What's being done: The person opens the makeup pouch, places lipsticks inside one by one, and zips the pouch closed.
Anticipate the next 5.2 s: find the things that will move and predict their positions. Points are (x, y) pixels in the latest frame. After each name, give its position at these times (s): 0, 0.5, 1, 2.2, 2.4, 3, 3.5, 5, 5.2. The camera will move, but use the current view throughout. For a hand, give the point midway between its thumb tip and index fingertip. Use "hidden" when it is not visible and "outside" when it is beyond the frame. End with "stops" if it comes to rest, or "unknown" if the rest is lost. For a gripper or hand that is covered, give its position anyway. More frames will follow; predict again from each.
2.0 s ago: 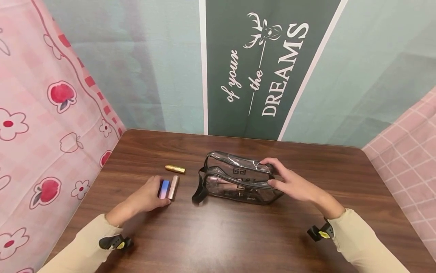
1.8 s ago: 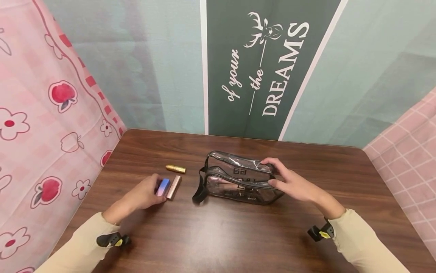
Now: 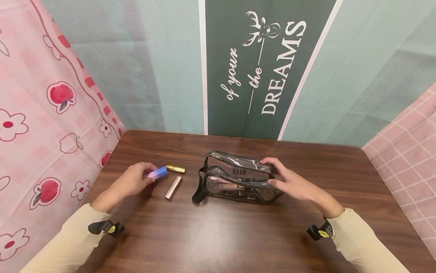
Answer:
blue and pink lipstick: (157, 174) (156, 166) (160, 162) (181, 158) (188, 158) (208, 160) (227, 160) (239, 188) (239, 188)
left hand: (157, 177) (156, 169) (160, 164) (182, 160) (189, 160) (208, 161) (229, 161) (245, 171) (245, 170)

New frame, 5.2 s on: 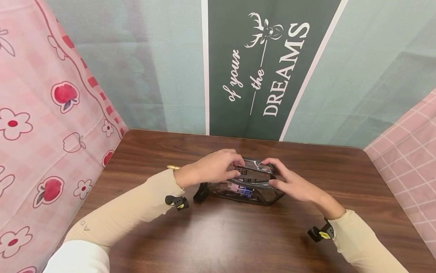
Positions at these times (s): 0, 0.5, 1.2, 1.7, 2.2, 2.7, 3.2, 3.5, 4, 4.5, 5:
left hand: (247, 172) (245, 167) (232, 163) (218, 163) (202, 165) (186, 177) (180, 183) (180, 188) stops

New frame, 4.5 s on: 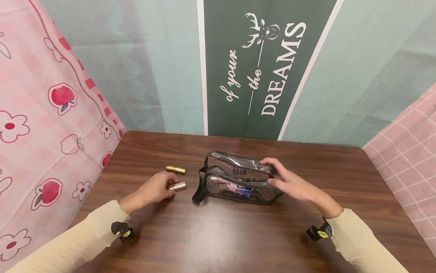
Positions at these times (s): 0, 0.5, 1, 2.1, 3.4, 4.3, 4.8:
rose gold lipstick: (176, 187) (175, 187) (175, 186) (177, 164) (211, 150) (238, 162) (242, 174)
left hand: (178, 191) (178, 191) (178, 189) (179, 167) (214, 155) (242, 164) (243, 169)

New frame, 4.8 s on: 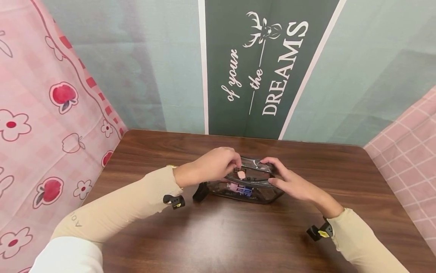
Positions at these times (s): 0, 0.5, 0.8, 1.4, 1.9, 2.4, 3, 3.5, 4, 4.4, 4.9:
rose gold lipstick: (240, 173) (251, 189) stops
left hand: (241, 167) (240, 167) (234, 164) (223, 161) (200, 156) (179, 159) (175, 171) (177, 172) (176, 170) (174, 169) (173, 163)

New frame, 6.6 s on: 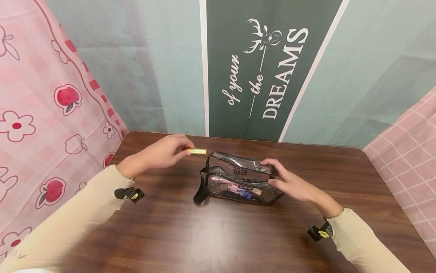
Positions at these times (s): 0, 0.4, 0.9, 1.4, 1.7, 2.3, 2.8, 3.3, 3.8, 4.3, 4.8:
gold bullet-shaped lipstick: (196, 151) (211, 155) (234, 162) (241, 171) (241, 172) (235, 181) stops
left hand: (195, 153) (211, 156) (234, 163) (243, 172) (242, 173) (244, 171) (244, 169) (242, 169) (241, 171) (240, 172) (236, 173)
right hand: (271, 174) (270, 174) (270, 176) (270, 176) (270, 176) (270, 176) (270, 176) (269, 175) (271, 173) (285, 178) (285, 192)

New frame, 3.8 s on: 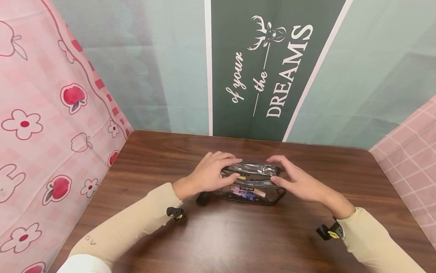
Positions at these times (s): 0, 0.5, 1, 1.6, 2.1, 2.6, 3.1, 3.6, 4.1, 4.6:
right hand: (276, 171) (290, 176) (289, 190) (283, 195) (285, 195) (294, 194) (294, 191) (297, 187) (297, 183) (293, 180)

